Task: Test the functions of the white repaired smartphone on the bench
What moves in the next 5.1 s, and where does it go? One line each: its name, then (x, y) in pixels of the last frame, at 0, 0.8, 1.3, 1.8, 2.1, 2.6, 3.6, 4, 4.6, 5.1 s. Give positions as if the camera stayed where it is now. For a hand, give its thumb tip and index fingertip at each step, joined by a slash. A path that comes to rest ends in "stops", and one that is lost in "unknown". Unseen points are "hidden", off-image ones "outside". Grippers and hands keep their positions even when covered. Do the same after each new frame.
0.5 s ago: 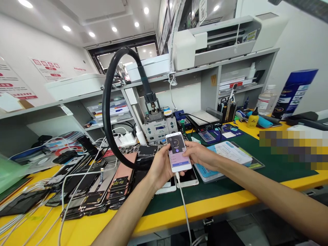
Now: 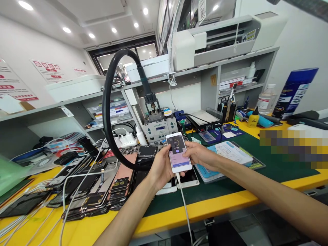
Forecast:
right hand: (182, 156)/(176, 149) (181, 156)/(176, 149) (181, 156)/(176, 149) (181, 156)/(176, 149) (182, 156)/(176, 149) (182, 156)/(176, 149) (181, 156)/(175, 148) (183, 158)/(176, 149) (185, 165)/(175, 148) (184, 164)/(175, 148)

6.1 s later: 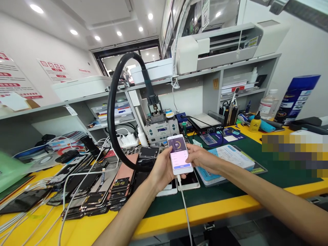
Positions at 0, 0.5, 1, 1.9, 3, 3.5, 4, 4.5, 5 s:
right hand: (186, 162)/(177, 150) (185, 161)/(178, 150) (185, 161)/(179, 150) (189, 156)/(179, 147) (187, 153)/(178, 148) (184, 152)/(177, 148) (183, 146)/(177, 148) stops

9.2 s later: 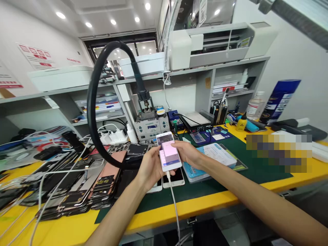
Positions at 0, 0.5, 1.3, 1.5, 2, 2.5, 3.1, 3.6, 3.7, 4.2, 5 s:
right hand: (171, 145)/(164, 147) (172, 145)/(165, 147) (170, 151)/(164, 146) (172, 143)/(163, 144) (173, 139)/(165, 144) (173, 139)/(165, 144) (173, 136)/(168, 144) (171, 138)/(164, 144) stops

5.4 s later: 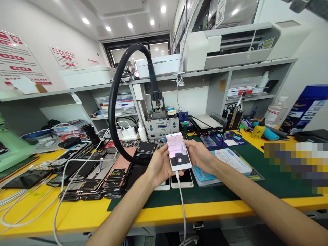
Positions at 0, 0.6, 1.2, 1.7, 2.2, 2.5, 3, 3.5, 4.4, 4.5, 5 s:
right hand: (182, 141)/(174, 145) (179, 159)/(175, 147) (180, 158)/(176, 147) (184, 157)/(176, 147) (181, 154)/(175, 147) (183, 160)/(176, 147) (179, 162)/(176, 147) (180, 161)/(175, 146) (181, 160)/(175, 146) (181, 159)/(175, 146) (181, 148)/(174, 145)

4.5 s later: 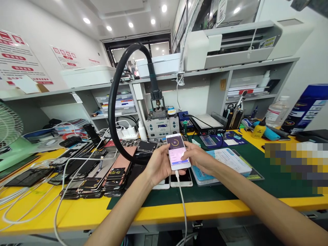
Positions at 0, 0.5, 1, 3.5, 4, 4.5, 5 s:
right hand: (180, 158)/(175, 145) (180, 147)/(174, 144) (180, 150)/(175, 145) (186, 157)/(174, 140) (189, 166)/(174, 141) stops

